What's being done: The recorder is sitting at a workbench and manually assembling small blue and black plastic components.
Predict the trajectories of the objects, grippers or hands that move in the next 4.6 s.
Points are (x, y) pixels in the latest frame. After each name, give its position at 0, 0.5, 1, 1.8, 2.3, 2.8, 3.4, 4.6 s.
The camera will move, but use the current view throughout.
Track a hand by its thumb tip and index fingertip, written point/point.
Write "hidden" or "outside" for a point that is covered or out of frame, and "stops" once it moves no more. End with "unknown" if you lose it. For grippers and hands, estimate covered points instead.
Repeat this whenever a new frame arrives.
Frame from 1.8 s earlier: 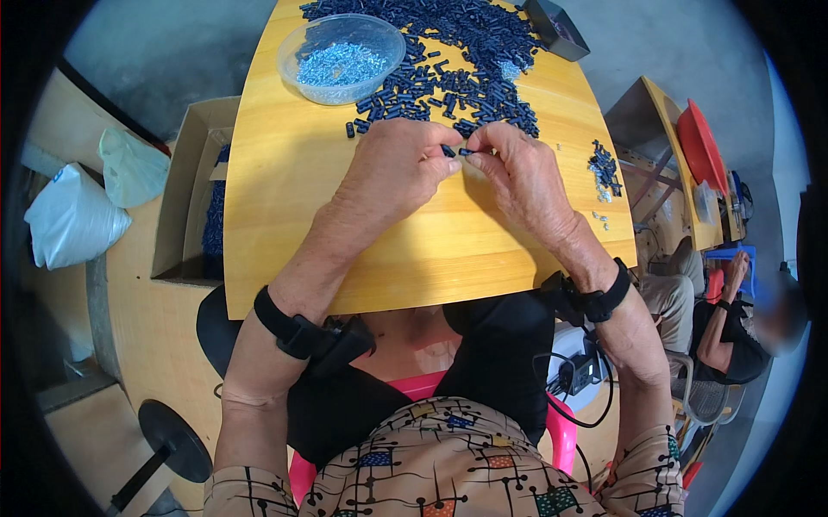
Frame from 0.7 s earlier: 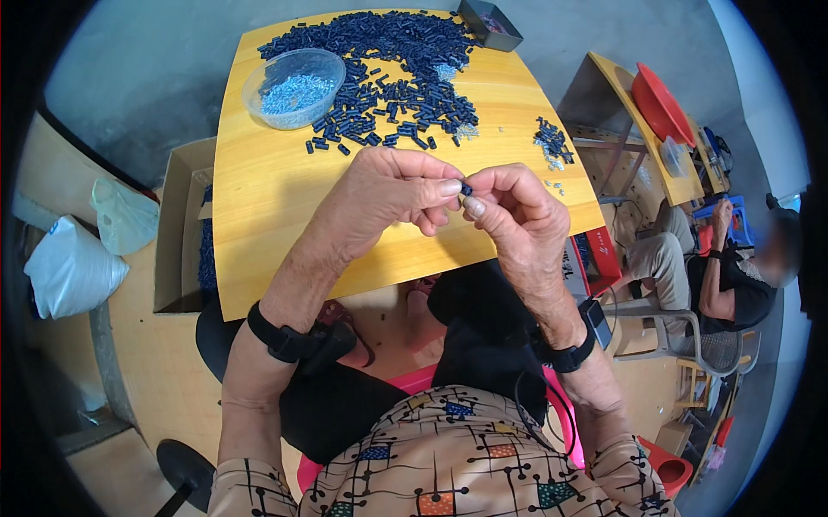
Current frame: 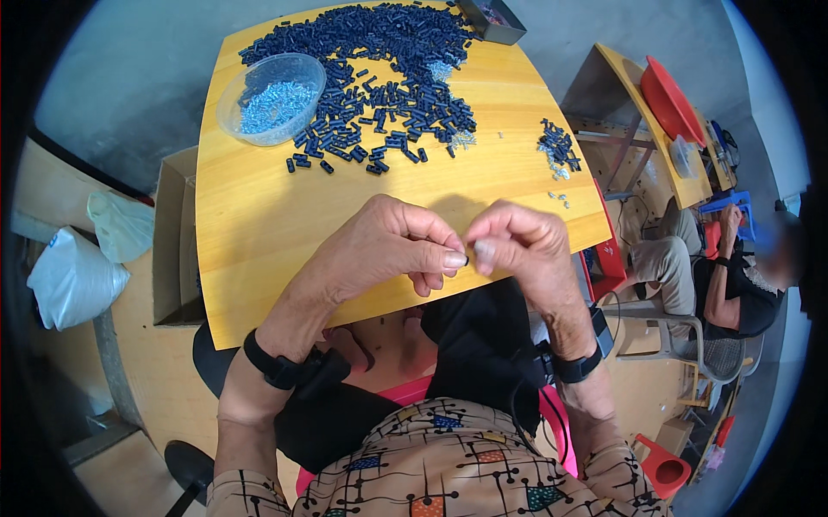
dark blue plastic tube housing: (464, 260) (459, 251) (438, 207) (446, 206) (473, 240) (488, 257) (477, 252) (461, 260)
small dark plastic plunger insert: hidden hidden hidden (465, 198) (487, 241) (499, 257) (499, 253) (459, 185)
left hand: (456, 258)/(456, 257) (448, 252)/(450, 251) (424, 210)/(433, 206) (425, 208)/(440, 198) (454, 241)/(466, 234) (479, 259)/(481, 252) (466, 254)/(471, 243) (450, 261)/(453, 257)
right hand: (474, 241)/(472, 235) (465, 149)/(455, 143) (461, 151)/(458, 146) (472, 205)/(465, 177) (488, 247)/(482, 222) (504, 256)/(500, 238) (499, 257)/(498, 232) (456, 188)/(452, 181)

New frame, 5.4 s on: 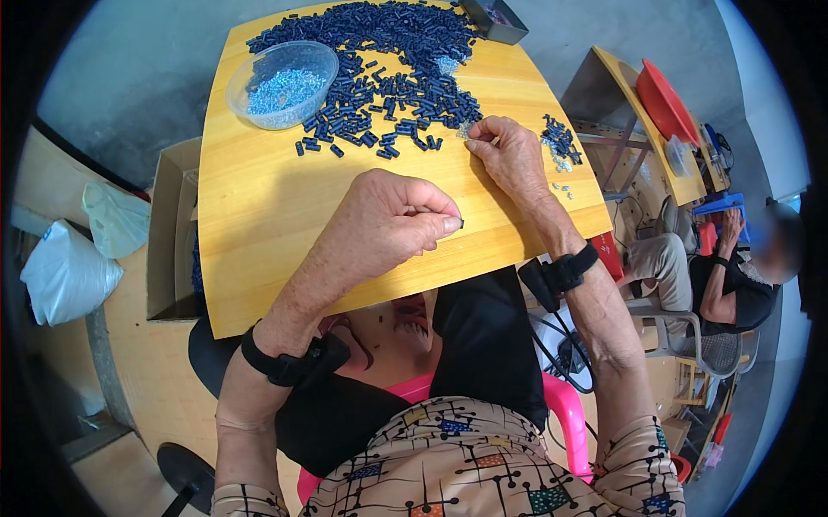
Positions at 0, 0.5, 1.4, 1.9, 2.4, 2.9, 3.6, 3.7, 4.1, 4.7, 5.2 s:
dark blue plastic tube housing: (461, 224) (463, 224) (462, 193) (491, 213) (493, 214) (496, 218) (501, 222) (502, 223) (502, 220) (462, 213) (464, 209)
small dark plastic plunger insert: hidden hidden (500, 176) (511, 206) (510, 214) (506, 219) (511, 222) (511, 223) (513, 222) (484, 225) (465, 227)
left hand: (449, 223)/(452, 219) (453, 224)/(455, 220) (448, 194)/(457, 190) (478, 213)/(484, 211) (482, 215)/(484, 211) (484, 219)/(484, 215) (490, 220)/(489, 220) (491, 222)/(491, 221) (491, 220)/(491, 219) (441, 208)/(451, 195) (445, 201)/(454, 186)
right hand: (473, 142)/(477, 135) (467, 142)/(467, 133) (509, 170)/(497, 172) (520, 205)/(507, 195) (517, 212)/(505, 200) (511, 216)/(504, 203) (515, 220)/(505, 206) (514, 221)/(506, 206) (515, 224)/(507, 206) (490, 218)/(468, 200) (479, 219)/(459, 209)

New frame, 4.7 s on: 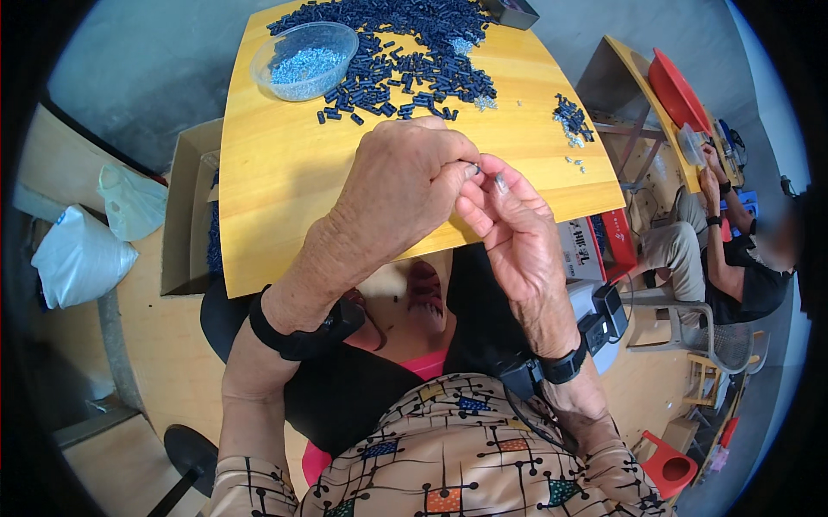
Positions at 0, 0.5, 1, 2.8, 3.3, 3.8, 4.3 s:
dark blue plastic tube housing: (477, 169) (479, 165) (493, 162) (516, 169) (520, 178) (516, 177) (518, 188)
small dark plastic plunger insert: (499, 183) (480, 188) (521, 182) hidden hidden hidden hidden
left hand: (457, 164)/(466, 153) (461, 156)/(469, 143) (483, 153)/(487, 152) (503, 166)/(511, 164) (502, 175)/(512, 170) (498, 179)/(508, 174) (506, 185)/(517, 186)
right hand: (504, 177)/(483, 161) (494, 180)/(474, 170) (536, 180)/(514, 158) (540, 175)/(522, 152) (537, 177)/(519, 153) (525, 174)/(513, 156) (529, 187)/(519, 166)

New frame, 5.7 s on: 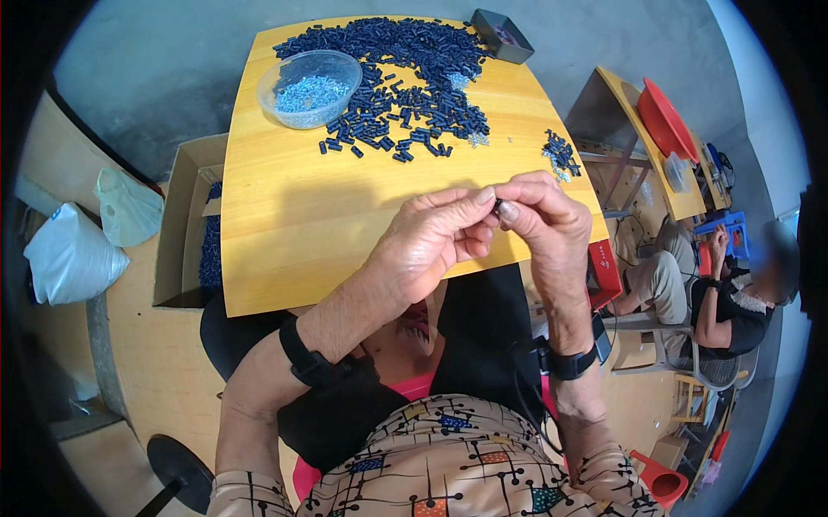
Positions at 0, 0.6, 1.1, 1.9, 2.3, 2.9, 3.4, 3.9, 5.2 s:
dark blue plastic tube housing: (497, 206) (425, 118) (422, 114) (424, 122) (433, 134) (444, 149) (417, 134) (426, 140) (494, 195)
left hand: (478, 192)/(492, 203) (400, 112)/(421, 127) (403, 106)/(420, 120) (408, 114)/(422, 128) (417, 128)/(432, 139) (426, 141)/(440, 150) (402, 127)/(414, 139) (412, 134)/(422, 145) (483, 180)/(488, 192)
right hand: (501, 207)/(503, 186) (479, 151)/(482, 142) (481, 154)/(481, 145) (480, 148)/(483, 146) (488, 146)/(489, 146) (488, 152)/(483, 160) (484, 148)/(484, 140) (457, 154)/(459, 150) (502, 208)/(512, 195)

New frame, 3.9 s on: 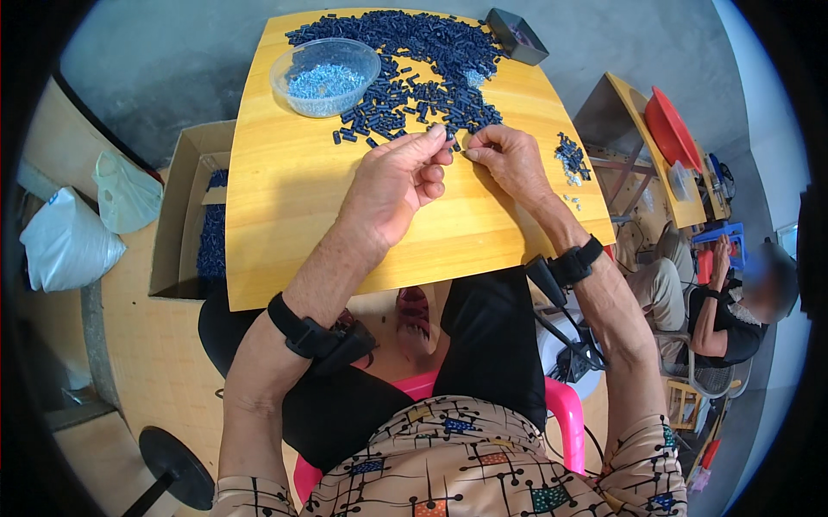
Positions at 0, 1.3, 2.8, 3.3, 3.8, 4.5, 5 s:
dark blue plastic tube housing: (449, 134) (521, 195) (534, 210) (523, 193) (547, 214) (569, 240) hidden
left hand: (435, 127)/(444, 140) (513, 179)/(513, 192) (527, 196)/(522, 217) (526, 202)/(527, 214) (544, 231)/(550, 238) (568, 248)/(571, 270) (570, 262)/(571, 256)
right hand: (472, 151)/(474, 148) (528, 208)/(538, 196) (519, 236)/(517, 175) (520, 230)/(524, 179) (523, 280)/(512, 194) (573, 345)/(529, 241) (608, 318)/(521, 255)

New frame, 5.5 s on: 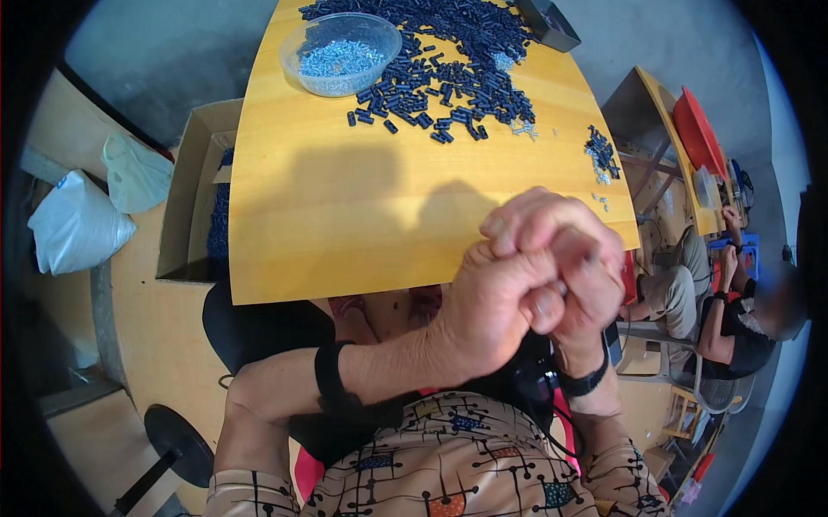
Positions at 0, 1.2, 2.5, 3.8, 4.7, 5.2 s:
dark blue plastic tube housing: hidden hidden (531, 203) (519, 188) hidden hidden
left hand: (548, 244)/(543, 262) (539, 242)/(553, 248) (499, 187)/(523, 205) (510, 193)/(525, 212) (490, 164)/(513, 181) (152, 152)/(175, 160)
right hand: (580, 251)/(526, 240) (589, 248)/(510, 240) (564, 199)/(495, 179) (540, 200)/(506, 179) (531, 179)/(481, 156) (445, 219)/(444, 190)

